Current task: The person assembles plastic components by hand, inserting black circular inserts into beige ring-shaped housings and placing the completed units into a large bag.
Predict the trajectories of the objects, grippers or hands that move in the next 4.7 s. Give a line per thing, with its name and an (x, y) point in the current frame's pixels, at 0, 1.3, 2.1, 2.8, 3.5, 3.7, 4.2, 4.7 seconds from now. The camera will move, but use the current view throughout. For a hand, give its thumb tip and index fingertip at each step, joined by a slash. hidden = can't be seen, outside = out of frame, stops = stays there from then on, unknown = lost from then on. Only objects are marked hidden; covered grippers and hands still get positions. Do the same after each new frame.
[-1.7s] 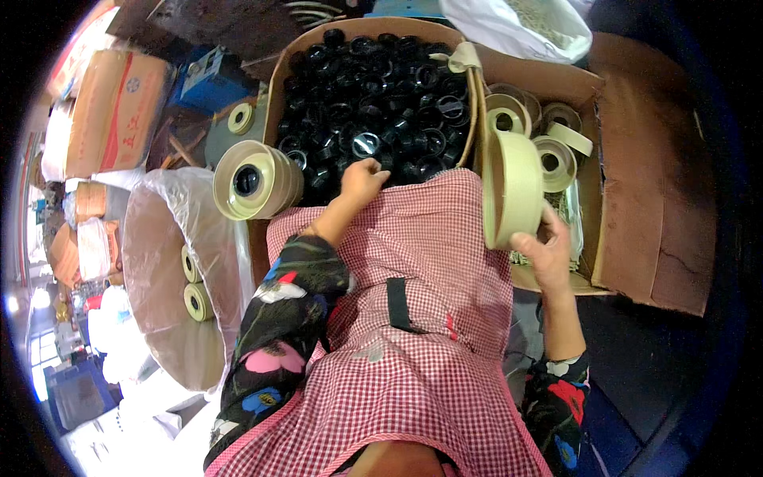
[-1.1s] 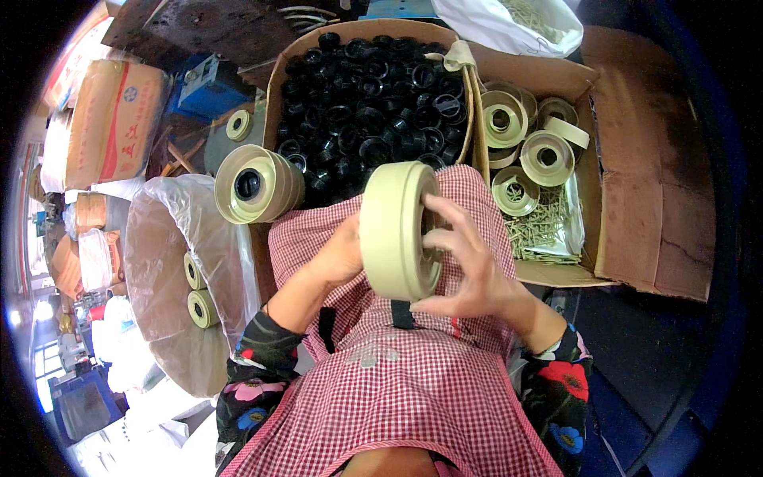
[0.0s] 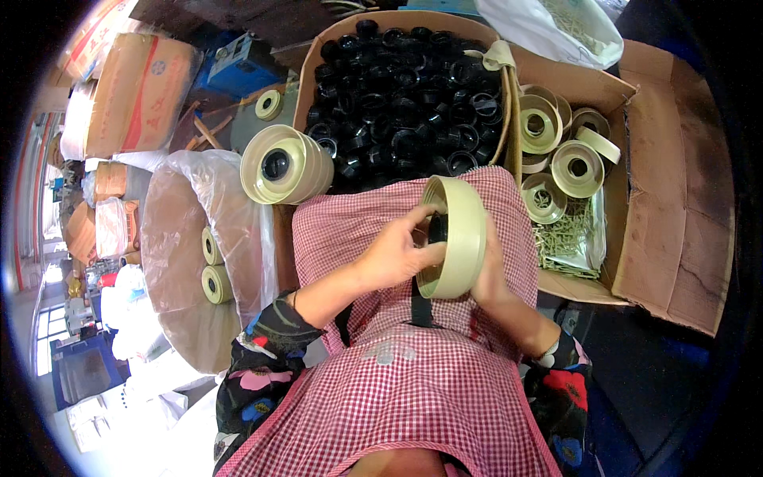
beige ring housing: (453, 237) (264, 163) (268, 160) (268, 160) (268, 160) (268, 160) (268, 160) hidden
beige ring housing: (542, 199) (542, 199) (560, 208) (510, 218) (405, 268) (398, 279) (358, 266) (269, 149)
black circular insert: (438, 233) (263, 159) (266, 160) (266, 160) (266, 160) (266, 160) (266, 160) hidden
black circular insert: hidden hidden hidden (399, 160) (399, 184) (399, 193) (399, 225) (280, 133)
left hand: (450, 248)/(445, 209) (275, 167)/(254, 142) (373, 162)/(356, 144) (408, 169)/(401, 172) (441, 245)/(454, 223) (434, 237)/(455, 233) (404, 243)/(408, 210) (292, 142)/(270, 131)
right hand: (478, 225)/(465, 205) (531, 237)/(535, 228) (597, 210)/(585, 195) (495, 264)/(519, 226) (447, 313)/(443, 257) (451, 311)/(431, 278) (445, 231)/(435, 250) (377, 144)/(372, 172)

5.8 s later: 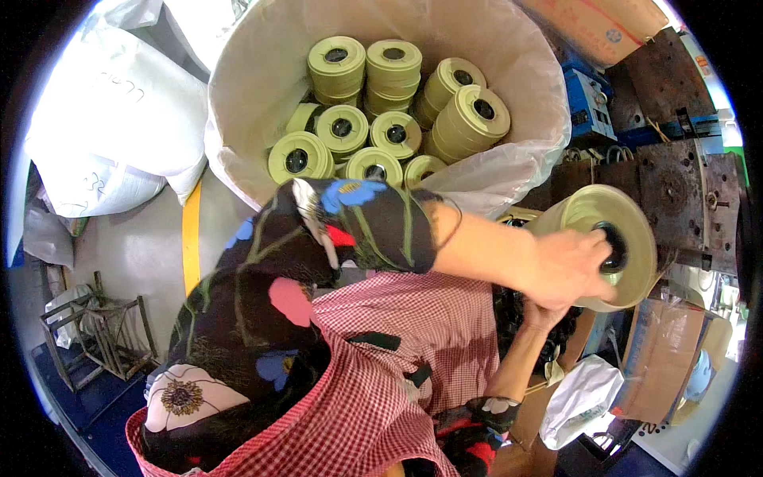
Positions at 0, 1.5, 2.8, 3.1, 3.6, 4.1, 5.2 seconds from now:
stack of beige ring housings: (560, 233) (464, 168) hidden hidden hidden hidden (503, 193)
beige ring housing: (487, 430) (487, 430) (487, 430) (492, 429) (478, 422) (455, 427) (513, 401)
beige ring housing: (472, 418) (472, 418) (472, 418) (472, 418) (455, 408) (429, 413) (515, 403)
black circular insert: hidden hidden (495, 239) (492, 232) (485, 229) (488, 250) (501, 380)
left hand: (576, 300)/(607, 293) (428, 141)/(425, 159) (488, 250)/(489, 230) (479, 244)/(490, 225) (471, 238)/(486, 224) (486, 268)/(482, 254) (486, 389)/(508, 370)
right hand: (577, 280)/(570, 255) (454, 192)/(470, 182) (476, 400)/(481, 399) (476, 414)/(494, 422) (462, 416)/(475, 418) (437, 418)/(453, 423) (496, 406)/(505, 393)

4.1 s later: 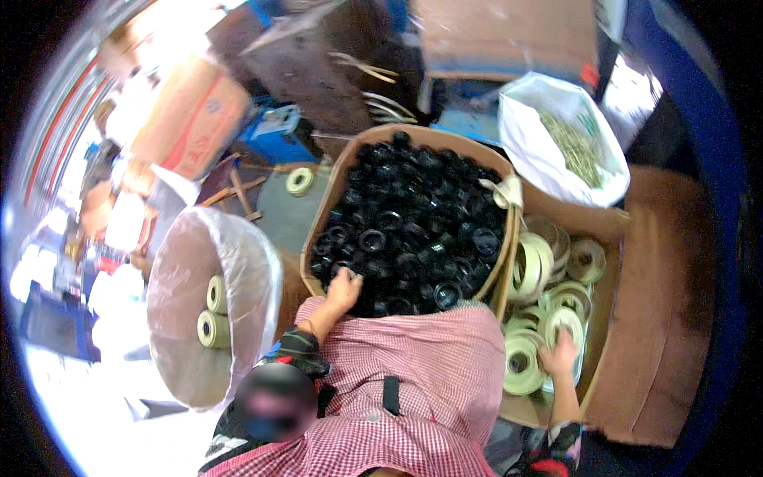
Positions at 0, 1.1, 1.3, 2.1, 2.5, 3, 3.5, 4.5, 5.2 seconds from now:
beige ring housing: (561, 329) (396, 323) (353, 363) (309, 388) (316, 380) (319, 363) (350, 359) (328, 339) (323, 275)
beige ring housing: (520, 363) (391, 320) (391, 320) (391, 320) (391, 320) (391, 320) (391, 320) (391, 320) (417, 294)
black circular insert: (343, 272) (328, 351) (334, 363) (339, 384) (338, 376) (336, 367) (335, 357) hidden (328, 274)
left hand: (360, 276)/(350, 275) (376, 344)/(370, 312) (380, 359)/(372, 312) (356, 358)/(379, 350) (361, 358)/(379, 335) (360, 346)/(381, 322) (374, 353)/(375, 321) (356, 335)/(363, 310) (341, 282)/(334, 261)
right hand: (543, 348)/(562, 326) (431, 327)/(437, 304) (393, 370)/(402, 337) (361, 420)/(347, 382) (371, 417)/(365, 367) (369, 394)/(362, 347) (403, 319)/(382, 322) (384, 348)/(385, 365) (419, 329)/(435, 323)

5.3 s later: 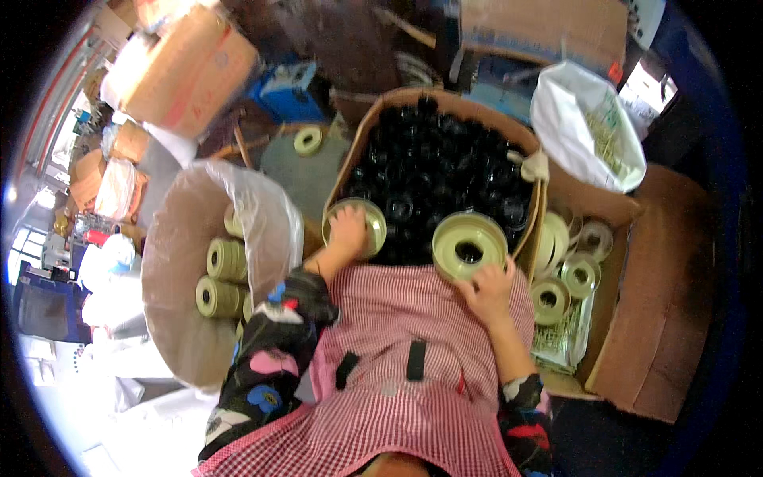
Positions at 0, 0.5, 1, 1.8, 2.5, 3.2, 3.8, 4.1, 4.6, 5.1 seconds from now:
beige ring housing: (470, 248) (483, 235) (498, 252) (435, 311) (448, 310) (421, 252) (352, 223) stops
beige ring housing: (548, 301) (548, 301) (548, 301) (548, 301) (548, 301) (548, 301) (548, 301) (548, 301) (544, 298) (563, 292)
black circular insert: hidden (409, 239) (433, 255) (430, 281) (426, 304) (411, 246) (356, 221) stops
left hand: (364, 230)/(360, 215) (396, 237)/(397, 236) (432, 263)/(433, 261) (436, 317)/(438, 274) (443, 317)/(445, 285) (413, 261)/(410, 222) (351, 232)/(353, 210) (387, 256)/(389, 251) (391, 260)/(384, 256) (402, 267)/(392, 266)
right hand: (459, 280)/(472, 279) (488, 259)/(491, 263) (538, 256)/(518, 239) (452, 307)/(455, 282) (464, 294)/(457, 285) (518, 273)/(506, 269) (553, 312)/(557, 319) (547, 326)/(549, 331) (546, 302)/(549, 305) (580, 284)/(569, 278)

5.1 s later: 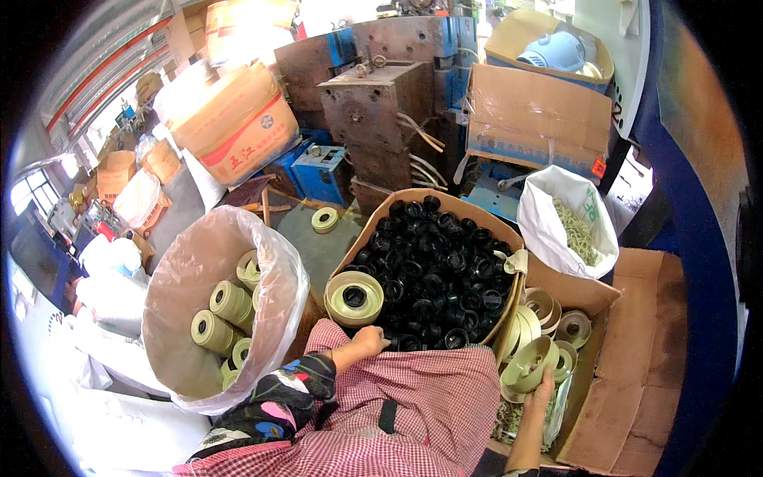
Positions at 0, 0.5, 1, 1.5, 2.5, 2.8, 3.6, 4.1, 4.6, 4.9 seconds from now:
beige ring housing: (529, 366) (410, 360) (381, 373) (376, 381) (359, 289) (350, 290) stops
beige ring housing: hidden (503, 390) (503, 390) (503, 390) (522, 382) (514, 377) (520, 386) (472, 346) (434, 367) (424, 373)
black circular insert: (390, 340) (411, 354) hidden hidden (364, 286) (349, 290) stops
black circular insert: hidden hidden hidden hidden hidden hidden hidden (421, 340) (418, 363) hidden
left hand: (390, 341)/(382, 340) (424, 367)/(422, 348) (415, 359)/(431, 357) (409, 379)/(423, 368) (364, 298)/(352, 277) (393, 306)/(389, 295) (435, 329)/(435, 324) (443, 349)/(441, 346) (429, 380)/(439, 342) (436, 364)/(452, 357)
right hand: (553, 366)/(544, 361) (436, 388)/(446, 349) (409, 413)/(422, 366) (400, 426)/(402, 388) (518, 380)/(528, 384) (523, 377)/(527, 379) (543, 385)/(544, 380) (506, 341)/(491, 332) (454, 367)/(452, 353) (437, 383)/(446, 357)

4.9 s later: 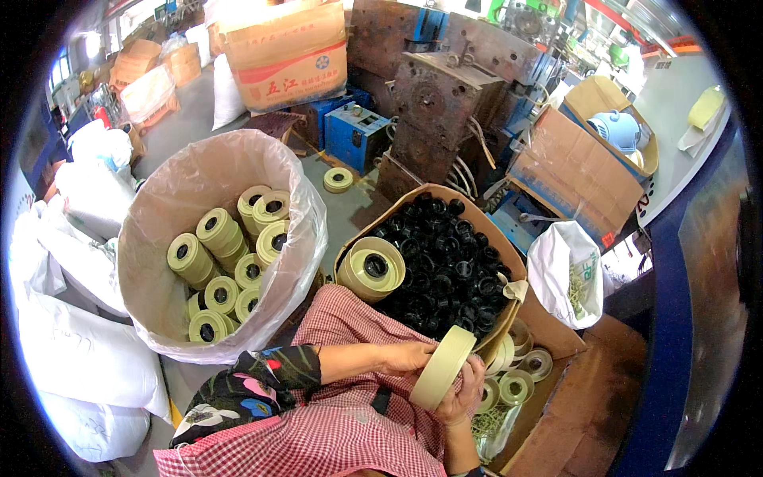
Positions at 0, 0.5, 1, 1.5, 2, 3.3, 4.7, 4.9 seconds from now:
beige ring housing: (442, 368) (438, 367) (428, 342) (395, 256) (380, 261) stops
beige ring housing: (486, 395) (486, 395) (486, 395) (486, 395) (475, 393) (477, 366) (443, 347) (446, 349)
black circular insert: hidden hidden hidden (398, 252) (379, 257) stops
black circular insert: hidden hidden hidden hidden hidden (455, 339) (430, 334) (440, 342)
left hand: (448, 362)/(456, 358) (444, 354)/(450, 367) (431, 337)/(437, 345) (400, 265)/(383, 243) (378, 267)/(363, 242) (454, 335)/(459, 325) (439, 352)/(443, 330) (442, 361)/(446, 328)
right hand: (450, 380)/(463, 357) (447, 383)/(455, 360) (441, 372)/(433, 377) (503, 379)/(494, 382) (462, 406)/(465, 409) (505, 368)/(496, 357) (459, 364)/(456, 359) (460, 363)/(469, 344)

